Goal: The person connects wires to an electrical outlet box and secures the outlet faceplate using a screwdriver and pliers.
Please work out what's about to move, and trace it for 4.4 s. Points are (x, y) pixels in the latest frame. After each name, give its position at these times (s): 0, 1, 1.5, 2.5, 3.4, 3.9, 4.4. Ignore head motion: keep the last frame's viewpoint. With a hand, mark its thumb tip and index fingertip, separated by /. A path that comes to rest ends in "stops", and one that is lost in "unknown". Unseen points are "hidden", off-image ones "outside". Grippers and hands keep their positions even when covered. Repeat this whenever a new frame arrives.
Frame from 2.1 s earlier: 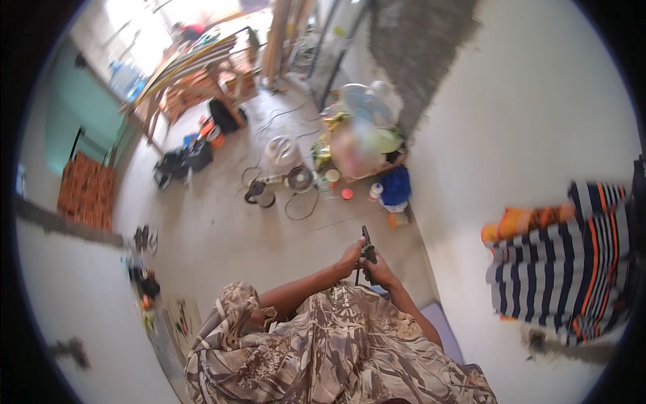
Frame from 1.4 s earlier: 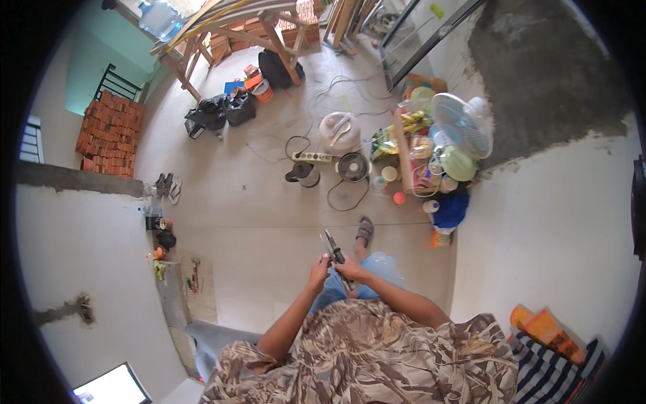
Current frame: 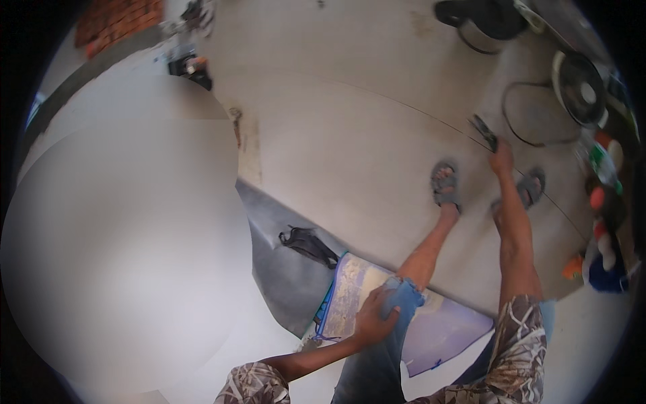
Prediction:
dark pliers: (486, 134) (478, 220) (356, 191) (288, 237) (271, 224) (252, 178) (262, 156)
left hand: (397, 308)/(391, 290) (418, 306)/(414, 293) (375, 295)/(380, 289) (409, 329)/(418, 321) (295, 294)/(301, 286) (294, 272)/(300, 268) (270, 202)/(275, 196)
right hand: (495, 150)/(497, 135) (481, 230)/(483, 216) (362, 203)/(367, 191) (285, 242)/(285, 233) (271, 233)/(274, 224) (251, 183)/(251, 175) (262, 156)/(258, 152)

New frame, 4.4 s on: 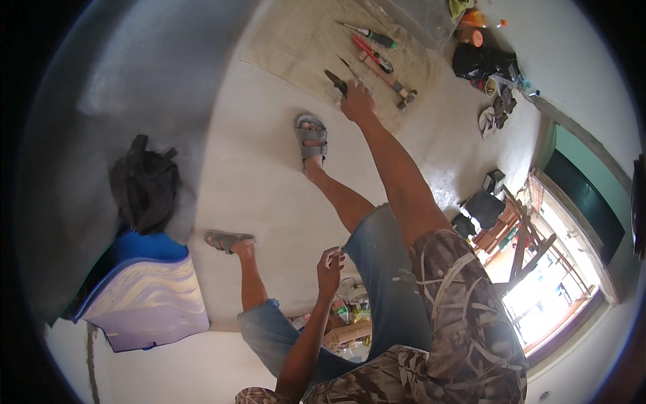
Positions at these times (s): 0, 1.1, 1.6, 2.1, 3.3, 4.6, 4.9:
clear-handled tester screwdriver: (353, 74) (359, 77) hidden hidden (211, 384) outside outside
left hand: (336, 251)/(338, 248) (334, 271)/(336, 272) (332, 275)/(337, 272) (303, 350)/(298, 343) (326, 370)/(328, 364) outside outside
right hand: (342, 97)/(351, 85) (362, 85)/(363, 74) (422, 180)/(426, 162) (300, 274)/(282, 254) (209, 387)/(207, 382) outside outside

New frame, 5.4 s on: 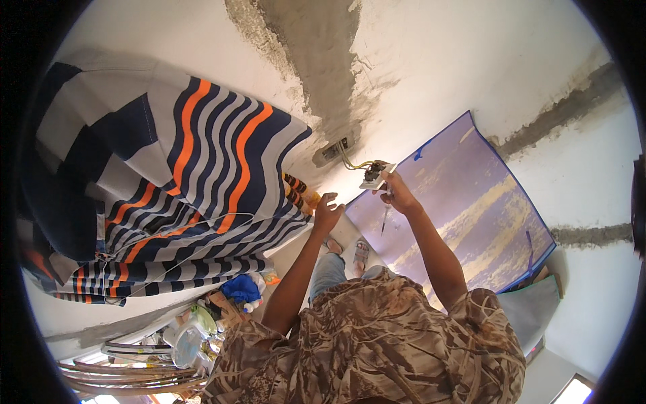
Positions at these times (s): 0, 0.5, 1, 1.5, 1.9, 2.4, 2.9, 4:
clear-handled tester screwdriver: (386, 212) (373, 217) (394, 212) (384, 218) (420, 226) (467, 236) (449, 195) (385, 200)
white outlet faceplate: (376, 176) (370, 183) (379, 174) (372, 184) (369, 186) (371, 183) (350, 192) (347, 189)
yellow-green wire: (352, 167) (352, 167) (356, 166) (338, 171) stops
left hand: (342, 201)/(339, 195) (334, 171)/(339, 166) (350, 168)/(352, 162) (343, 189)/(351, 191) (348, 181)/(365, 179) (343, 181)/(371, 170) (319, 185)/(344, 176) (317, 186)/(349, 175)
right hand: (382, 171)/(375, 166) (375, 182)/(370, 172) (386, 166)/(376, 177) (373, 184)/(370, 174) (372, 197)/(383, 169) (502, 201)/(495, 196) (488, 194)/(475, 202) (398, 214)/(401, 208)

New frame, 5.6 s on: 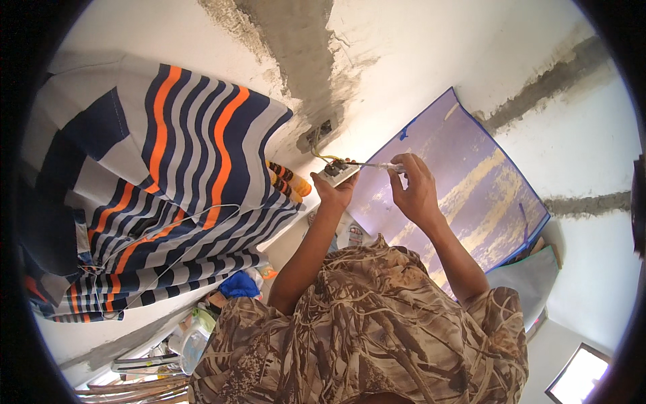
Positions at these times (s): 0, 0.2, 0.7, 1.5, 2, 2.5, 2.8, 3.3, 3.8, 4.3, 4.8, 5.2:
clear-handled tester screwdriver: (378, 166) (376, 164) (370, 164) (371, 170) (370, 171) (370, 165) (368, 163) (366, 168) (369, 168) (406, 140) (364, 134) (395, 109)
yellow-green wire: (319, 155) (319, 155) (319, 155) (319, 155) (319, 155) (319, 155) (319, 155) (319, 155) (319, 155) (319, 155) (321, 149) (341, 134)
right hand: (395, 171)/(397, 162) (392, 169)/(394, 161) (386, 170)/(386, 164) (390, 180)/(390, 171) (379, 183)/(383, 172) (386, 177)/(385, 167) (389, 174)/(384, 164) (387, 179)/(376, 168) (389, 177)/(385, 166) (404, 137)/(403, 132) (336, 159)/(336, 155) (363, 133)/(362, 133)

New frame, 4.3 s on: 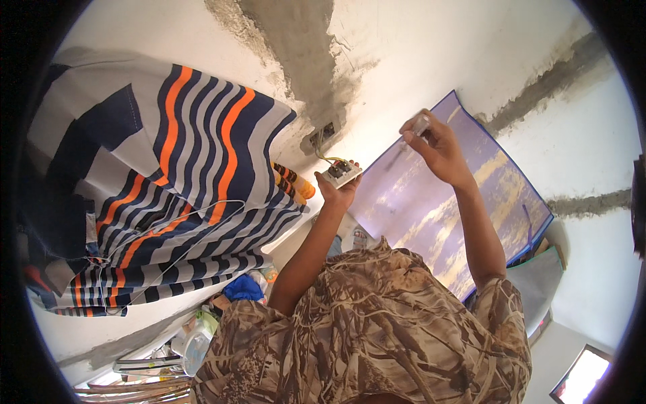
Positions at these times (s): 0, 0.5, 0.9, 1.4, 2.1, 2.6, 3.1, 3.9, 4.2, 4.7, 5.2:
clear-handled tester screwdriver: (407, 140) (367, 135) (396, 111) (415, 145) (367, 184) (369, 179) (366, 163) (365, 152) (362, 155) (366, 172) (367, 176)
yellow-green wire: (323, 157) (325, 151) (344, 137) (344, 147) stops
right hand: (405, 137)/(404, 133) (340, 161)/(340, 157) (366, 135)/(365, 134) (409, 138)/(415, 136) (375, 194)/(377, 185) (378, 185)/(382, 179) (380, 160)/(387, 155) (375, 144)/(383, 138) (371, 150)/(379, 142) (378, 182)/(382, 171) (382, 180)/(387, 179)

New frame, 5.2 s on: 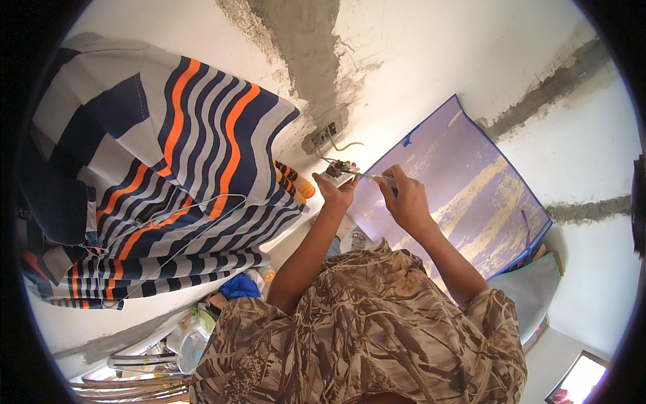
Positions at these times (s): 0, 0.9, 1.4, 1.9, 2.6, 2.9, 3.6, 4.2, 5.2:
clear-handled tester screwdriver: (367, 177) (368, 178) (369, 179) (369, 179) (388, 181) (366, 136) (438, 142) (390, 190) (380, 195)
white outlet faceplate: (339, 173) (340, 171) (344, 170) (343, 172) (328, 178) (327, 178) (334, 182) stops
grey-brown wire: (322, 156) (322, 156) (322, 156) (322, 156) (322, 156) (326, 145) (335, 146) stops
left hand: (311, 174)/(337, 160) (313, 173)/(337, 159) (314, 171)/(339, 158) (314, 171)/(338, 159) (301, 173)/(323, 164) (302, 173)/(313, 165) (308, 171)/(334, 167) stops
right hand: (382, 181)/(387, 180) (385, 188)/(388, 184) (386, 194)/(381, 181) (383, 189)/(382, 180) (374, 177)/(375, 175) (332, 164)/(334, 164) (422, 133)/(430, 136) (406, 192)/(406, 191) (395, 201)/(395, 201)

